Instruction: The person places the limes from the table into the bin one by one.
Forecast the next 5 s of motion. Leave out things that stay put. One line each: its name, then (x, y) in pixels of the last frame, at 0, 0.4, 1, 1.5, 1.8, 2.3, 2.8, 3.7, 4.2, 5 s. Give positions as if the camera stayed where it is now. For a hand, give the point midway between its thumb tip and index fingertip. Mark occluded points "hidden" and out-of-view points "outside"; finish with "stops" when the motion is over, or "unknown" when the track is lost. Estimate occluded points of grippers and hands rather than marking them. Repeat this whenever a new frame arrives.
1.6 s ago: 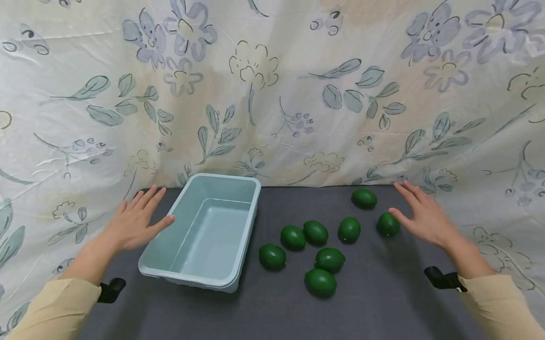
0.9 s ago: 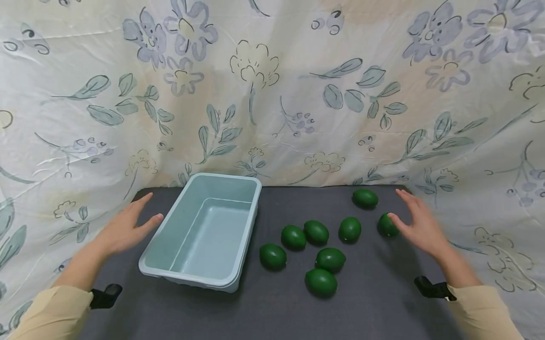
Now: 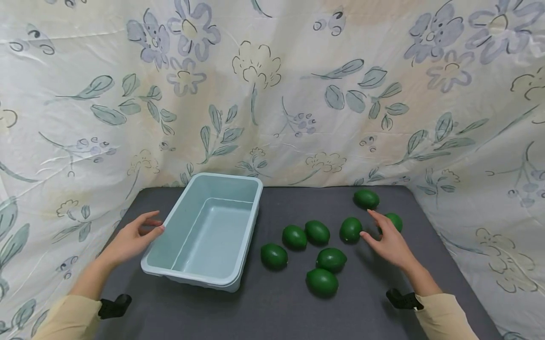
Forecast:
green lime: (351, 230) (351, 230) (351, 229) (351, 229) (350, 229) (349, 224) (341, 216) (308, 206) (282, 200) (237, 194)
right hand: (368, 223) (359, 227) (354, 228) (353, 228) (352, 228) (351, 223) (344, 216) (311, 205) (286, 199) (246, 192)

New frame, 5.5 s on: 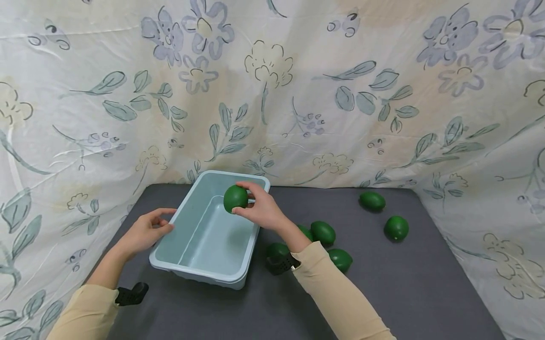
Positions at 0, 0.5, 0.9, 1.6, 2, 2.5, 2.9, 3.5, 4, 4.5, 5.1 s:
green lime: (236, 198) (225, 205) (235, 227) stops
right hand: (236, 197) (225, 203) (225, 200) (250, 209) (278, 221) (318, 228) (333, 237) (338, 252) (335, 257) (336, 256) (339, 249)

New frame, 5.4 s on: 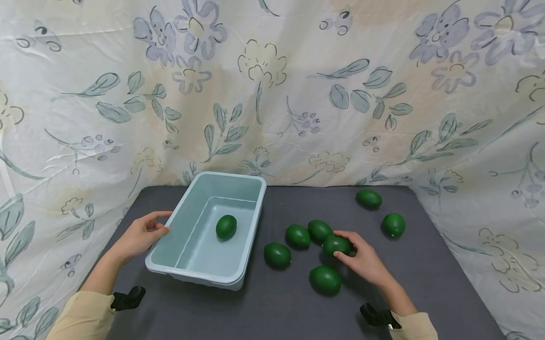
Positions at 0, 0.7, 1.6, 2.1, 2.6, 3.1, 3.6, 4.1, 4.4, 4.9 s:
green lime: (336, 246) (322, 230) (288, 203) (265, 193) (245, 193) (228, 196) (213, 203) (229, 265) stops
right hand: (336, 243) (322, 230) (288, 201) (264, 191) (243, 191) (225, 194) (210, 200) (209, 197) (218, 198) (238, 214)

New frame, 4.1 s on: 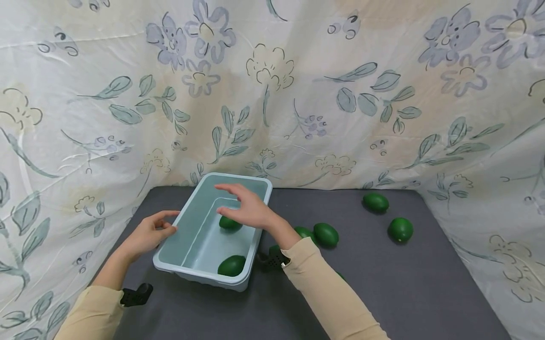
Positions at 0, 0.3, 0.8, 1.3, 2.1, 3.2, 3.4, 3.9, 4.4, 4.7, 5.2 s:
green lime: (327, 282) (327, 282) (327, 282) (327, 282) (327, 282) (329, 281) (330, 278) (327, 262) (323, 249) (320, 242) (312, 229)
right hand: (216, 198) (225, 198) (245, 215) (281, 238) (319, 263) (326, 280) (327, 276) (325, 260) (321, 248) (318, 241) (311, 227)

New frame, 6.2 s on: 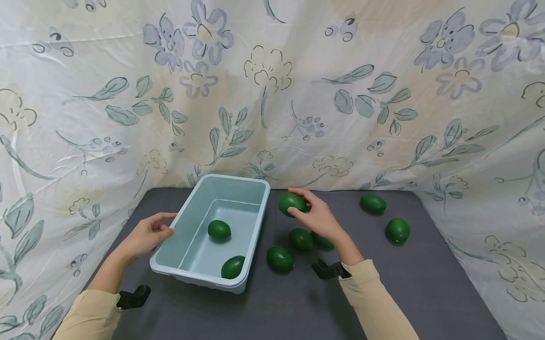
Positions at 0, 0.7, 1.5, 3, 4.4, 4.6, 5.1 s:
green lime: (293, 204) (269, 193) (249, 193) (208, 245) stops
right hand: (290, 200) (268, 190) (247, 189) (247, 193) (309, 216) (316, 219) (322, 227)

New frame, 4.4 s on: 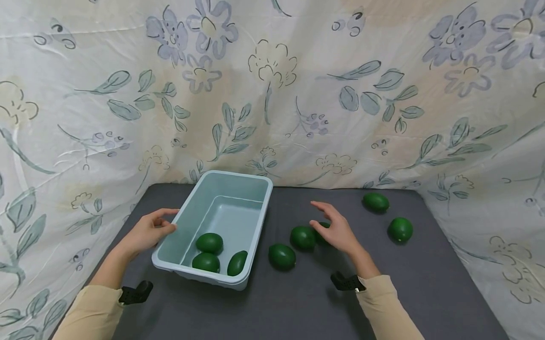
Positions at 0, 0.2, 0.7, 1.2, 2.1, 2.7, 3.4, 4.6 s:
green lime: (322, 234) (322, 234) (322, 234) (326, 232) (326, 229) (323, 222) (313, 210) (287, 191)
right hand: (312, 214) (319, 217) (325, 226) (323, 228) (323, 226) (320, 219) (310, 206) (283, 188)

